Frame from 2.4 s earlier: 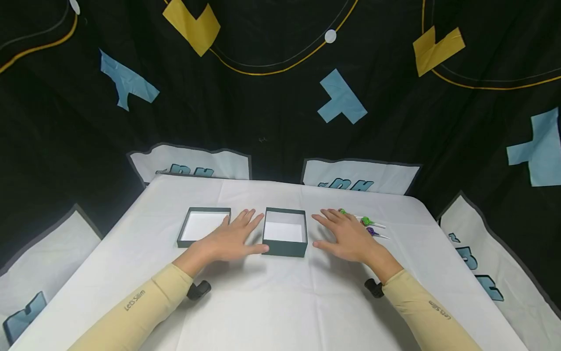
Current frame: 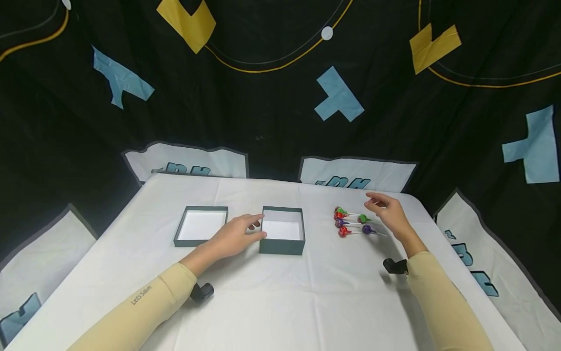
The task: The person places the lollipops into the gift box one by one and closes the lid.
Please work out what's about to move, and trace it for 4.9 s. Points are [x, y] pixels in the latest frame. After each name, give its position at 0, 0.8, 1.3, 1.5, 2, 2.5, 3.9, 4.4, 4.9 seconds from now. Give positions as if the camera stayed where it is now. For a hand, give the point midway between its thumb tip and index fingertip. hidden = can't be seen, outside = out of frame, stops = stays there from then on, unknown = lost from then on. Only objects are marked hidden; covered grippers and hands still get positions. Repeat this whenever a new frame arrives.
right hand: [358, 198] [368, 207] [370, 214] [371, 215] [372, 218] [371, 220] stops

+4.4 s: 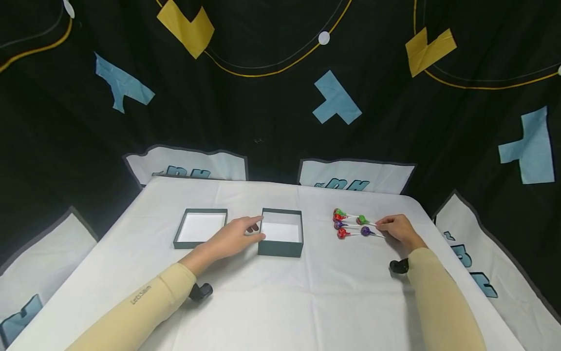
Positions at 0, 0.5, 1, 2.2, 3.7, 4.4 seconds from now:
green lollipop: [362, 220] [365, 220] [364, 214] [349, 202] [305, 198] [288, 202]
right hand: [369, 225] [372, 225] [371, 219] [357, 206] [315, 201] [298, 203]

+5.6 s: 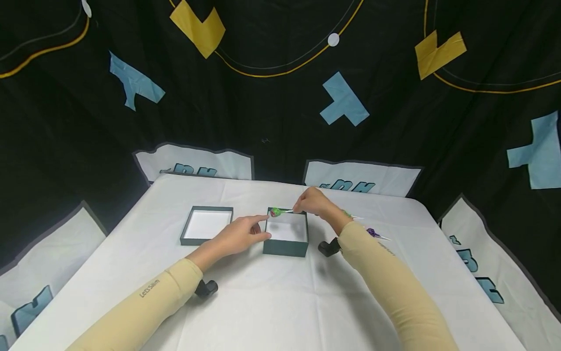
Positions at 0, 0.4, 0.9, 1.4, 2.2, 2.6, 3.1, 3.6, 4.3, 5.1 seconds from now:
green lollipop: [277, 213] [275, 217] [275, 222] stops
right hand: [286, 211] [284, 214] [284, 215] [285, 215] [281, 219] [280, 220] [281, 220] [288, 217] [310, 213] [328, 213]

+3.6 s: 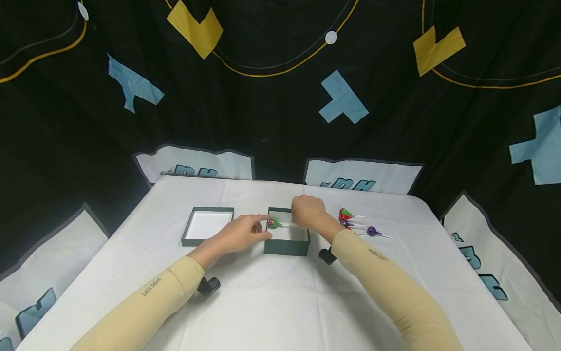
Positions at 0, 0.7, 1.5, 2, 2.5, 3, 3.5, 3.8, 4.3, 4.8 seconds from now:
right hand: [288, 217] [310, 212] [328, 213] [342, 214] [354, 218] [360, 220] [364, 222] [367, 225] [371, 229] [375, 231]

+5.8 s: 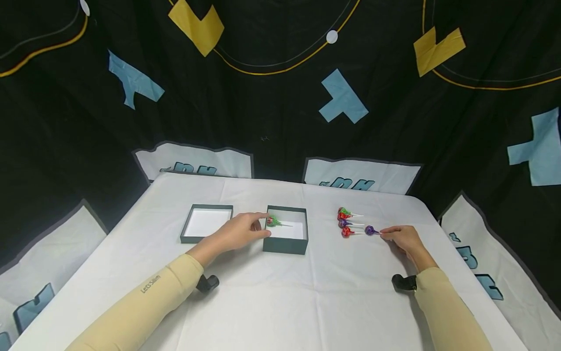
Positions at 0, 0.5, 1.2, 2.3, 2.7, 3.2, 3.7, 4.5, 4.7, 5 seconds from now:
purple lollipop: [370, 230] [369, 230] [370, 229] [366, 215] [359, 208] [348, 202] [335, 197] [308, 195] [303, 195] [296, 198]
right hand: [373, 234] [372, 235] [374, 235] [369, 220] [363, 213] [353, 206] [340, 200] [315, 196] [310, 197] [303, 197]

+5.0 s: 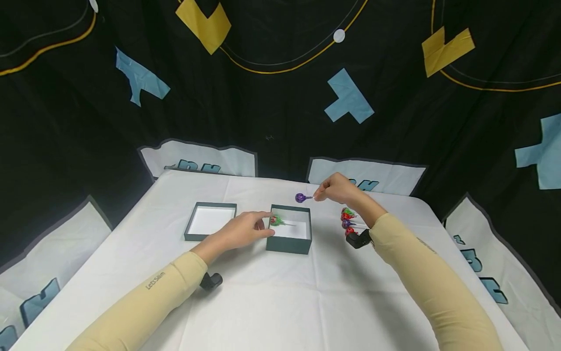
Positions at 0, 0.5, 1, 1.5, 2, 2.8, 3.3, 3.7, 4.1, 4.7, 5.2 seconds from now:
purple lollipop: [301, 198] [288, 205] [279, 213] [276, 219] [276, 225] stops
right hand: [307, 197] [293, 204] [285, 209] [282, 212] [282, 215] [281, 218] [280, 220] [280, 220] [281, 219] [291, 215] [305, 204]

